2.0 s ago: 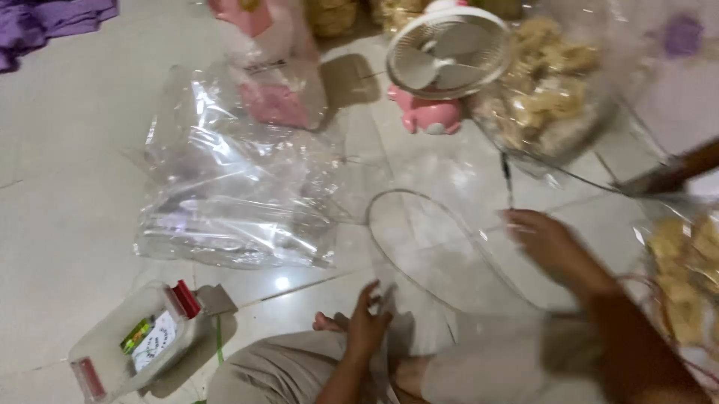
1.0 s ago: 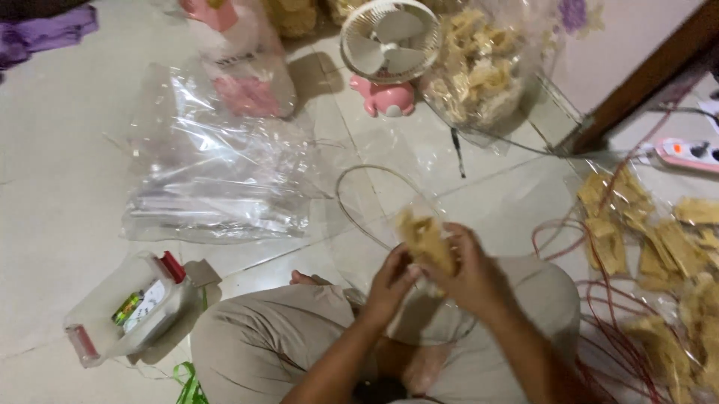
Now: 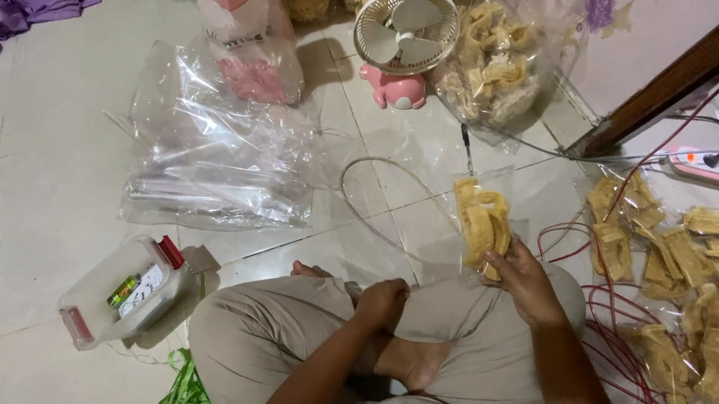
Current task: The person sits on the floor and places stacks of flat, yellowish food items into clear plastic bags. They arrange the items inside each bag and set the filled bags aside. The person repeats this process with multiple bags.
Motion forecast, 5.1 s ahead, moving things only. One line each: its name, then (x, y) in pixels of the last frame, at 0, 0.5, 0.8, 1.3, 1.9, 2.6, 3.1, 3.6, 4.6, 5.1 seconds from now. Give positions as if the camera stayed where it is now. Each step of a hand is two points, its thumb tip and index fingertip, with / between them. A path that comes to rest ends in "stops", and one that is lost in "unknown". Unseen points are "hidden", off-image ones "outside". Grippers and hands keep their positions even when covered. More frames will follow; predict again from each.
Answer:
large clear plastic bag: (393, 213) (402, 214) (405, 212) (401, 211) (401, 211) (405, 210) (406, 208) (407, 204) (407, 194) (414, 190)
packet of yellow crackers: (483, 224) (638, 228) (604, 224) (481, 255) (419, 327) (538, 280) (548, 269) (449, 250) (438, 233) (415, 210)
packet of yellow crackers: (610, 250) (610, 250) (600, 243) (497, 266) (431, 343) (566, 286) (581, 267) (469, 256) (446, 234) hidden
left hand: (402, 293)/(407, 292) (396, 277)/(398, 276) (407, 302)/(406, 297) (451, 266)/(435, 232) (397, 312)/(445, 314) (401, 281)/(401, 261) (398, 281)/(397, 282) (393, 233)/(390, 232) (419, 218)/(426, 211) (445, 249)/(448, 241)
right hand: (491, 253)/(492, 229) (643, 243)/(660, 257) (600, 246)/(605, 251) (501, 292)/(492, 269) (471, 323)/(441, 282) (536, 333)/(560, 286) (551, 319)/(550, 310) (460, 298)/(465, 239) (434, 267)/(462, 219) (457, 219)/(446, 229)

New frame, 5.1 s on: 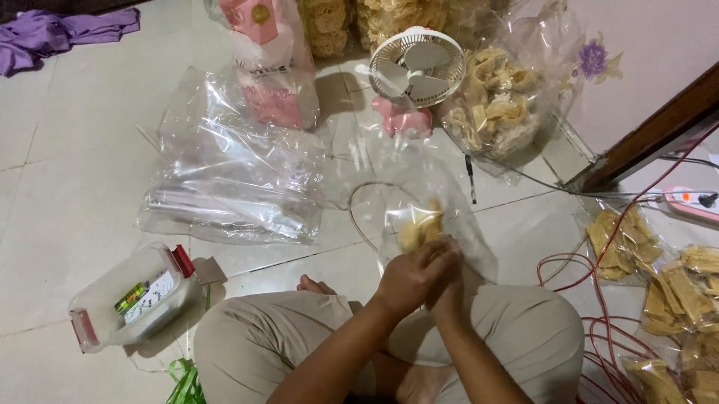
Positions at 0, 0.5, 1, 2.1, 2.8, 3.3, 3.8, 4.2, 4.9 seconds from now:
large clear plastic bag: (421, 208) (432, 202) (432, 216) (412, 244) (412, 269) (411, 269) (421, 271) stops
packet of yellow crackers: (421, 228) (433, 234) (408, 238) (402, 223) (392, 238) stops
left hand: (449, 265)/(453, 257) (418, 263)/(405, 264) (403, 253)/(396, 244) (412, 289)/(412, 266) (378, 302)/(384, 281) (376, 260)/(367, 260) (381, 263)/(370, 254) (377, 262)/(366, 253) (378, 259)/(372, 254)
right hand: (461, 238)/(451, 247) (417, 263)/(464, 237) (410, 263)/(436, 237) (423, 241)/(423, 221) (421, 246)/(424, 233) (417, 254)/(419, 235) (412, 265)/(415, 258) (412, 272)/(415, 253) (406, 270)/(415, 235)

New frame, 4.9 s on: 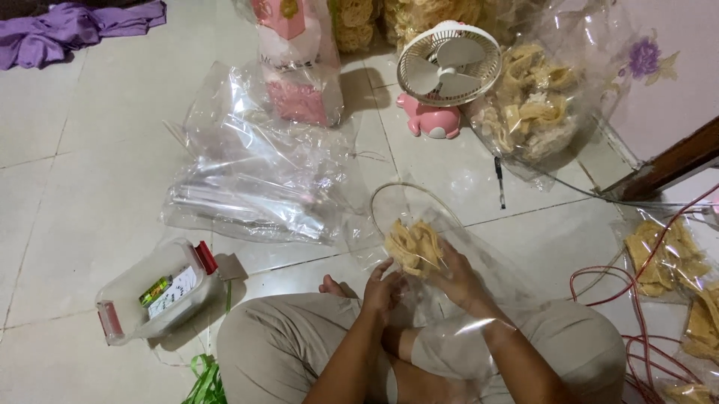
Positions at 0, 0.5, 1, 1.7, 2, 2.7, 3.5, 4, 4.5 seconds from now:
large clear plastic bag: (444, 281) (444, 276) (444, 270) (438, 271) (437, 271) (439, 266) (449, 266) stops
packet of yellow crackers: (412, 246) (416, 237) (434, 228) (422, 233) (424, 224) (412, 218) (423, 223) (429, 226) (424, 219)
left hand: (400, 266)/(393, 260) (424, 298)/(418, 266) (393, 250)/(382, 253) (405, 268)/(398, 256) (404, 275)/(396, 260) (470, 290)/(465, 254) (421, 269)/(409, 276) (405, 278)/(402, 280) (401, 268)/(402, 262)
right hand: (428, 278)/(438, 241) (442, 244)/(433, 236) (447, 264)/(444, 254) (426, 258)/(433, 246) (433, 262)/(423, 244) (442, 241)/(451, 224) (451, 242)/(441, 223) (445, 244)/(440, 224) (437, 246)/(438, 236)

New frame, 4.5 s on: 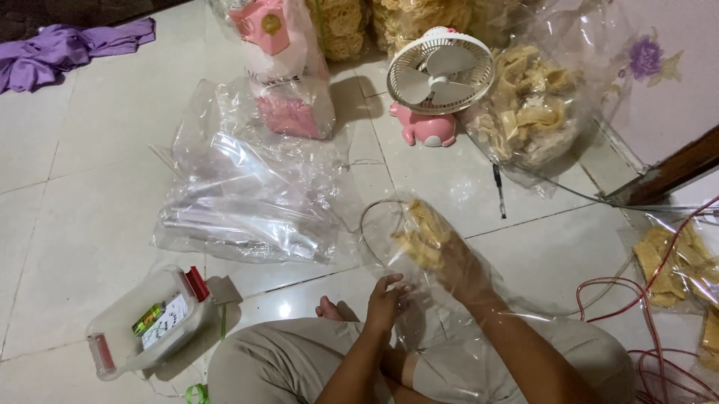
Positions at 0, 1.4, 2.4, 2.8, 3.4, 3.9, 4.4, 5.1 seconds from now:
large clear plastic bag: (449, 286) (467, 274) (467, 310) (450, 303) (451, 267) (435, 275) (445, 278) (440, 282)
packet of yellow crackers: (422, 233) (431, 215) (426, 256) (410, 251) (414, 211) (403, 224) (426, 225) (418, 224)
left hand: (400, 286)/(401, 279) (338, 309)/(384, 307) (391, 243)/(375, 226) (390, 238)/(370, 221) (413, 301)/(375, 300) (422, 315)/(416, 290) (402, 297)/(392, 302) (410, 262)/(402, 265)
right hand: (437, 262)/(438, 251) (469, 254)/(464, 224) (463, 276)/(456, 262) (451, 266)/(441, 260) (422, 260)/(422, 228) (442, 256)/(412, 236) (445, 236)/(449, 229) (454, 242)/(450, 232)

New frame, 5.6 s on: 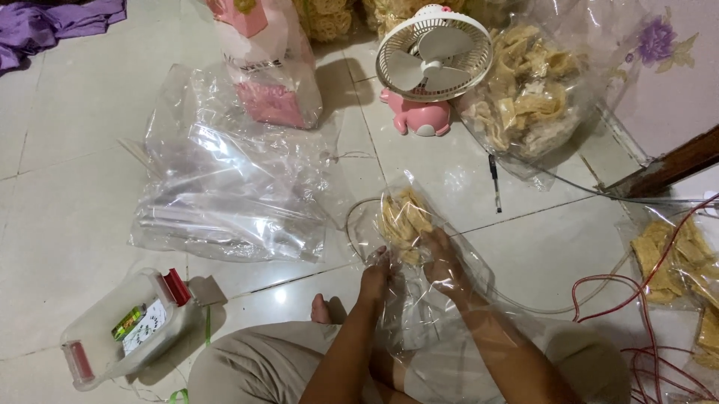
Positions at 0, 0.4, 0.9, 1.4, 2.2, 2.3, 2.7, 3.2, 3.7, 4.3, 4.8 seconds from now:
large clear plastic bag: (427, 281) (427, 280) (429, 279) (428, 276) (427, 276) (432, 277) (439, 292) (449, 291) (454, 287) stops
packet of yellow crackers: hidden hidden hidden hidden hidden hidden outside outside outside (488, 301) (460, 309)
packet of yellow crackers: hidden hidden hidden hidden hidden hidden (671, 263) (671, 263) (671, 263) (670, 263) (660, 279)
left hand: (398, 264)/(400, 259) (395, 267)/(394, 247) (386, 258)/(376, 248) (374, 248)/(379, 246) (366, 261)/(368, 254) (369, 261)/(362, 252) (367, 263)/(356, 248) (359, 263)/(342, 255) (371, 254)/(353, 233) (468, 289)/(475, 281) (450, 303)/(432, 286)
right hand: (423, 262)/(420, 234) (431, 247)/(440, 224) (431, 247)/(440, 227) (408, 255)/(411, 234) (423, 251)/(429, 227) (423, 250)/(427, 222) (516, 350)/(489, 330) (688, 308)/outside (712, 295)/outside (664, 253)/(664, 246) (649, 280)/(655, 299)

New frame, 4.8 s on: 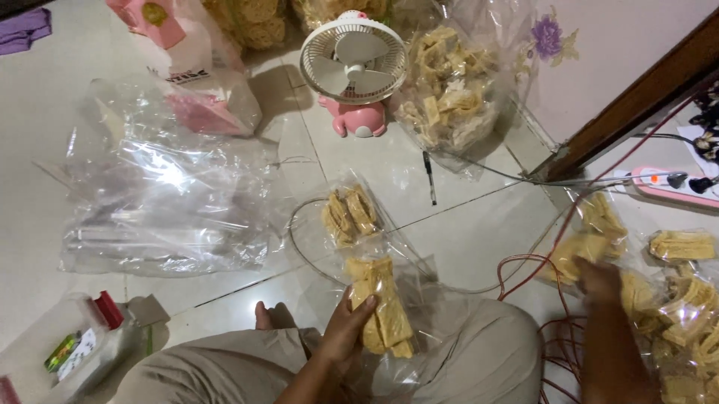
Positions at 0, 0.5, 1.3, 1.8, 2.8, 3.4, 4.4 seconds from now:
large clear plastic bag: (376, 275) (376, 275) (370, 306) (361, 290) (354, 273) (359, 287) (371, 289)
packet of yellow crackers: (380, 303) (405, 331) (539, 312) (424, 384) (393, 335) (353, 289) (324, 247)
packet of yellow crackers: (579, 256) (432, 298) (571, 281) (438, 373) hidden (362, 273) (340, 237)
left hand: (374, 298)/(366, 283) (384, 333)/(398, 295) (401, 373)/(396, 334) (369, 304)/(374, 283) (395, 313)/(389, 284) (411, 335)/(412, 310) (313, 253)/(278, 244)
right hand: (571, 258)/(577, 275) (444, 333)/(445, 294) (539, 348)/(556, 301) outside/(434, 331) (385, 343)/(407, 306) (349, 298)/(359, 271) (315, 275)/(336, 239)

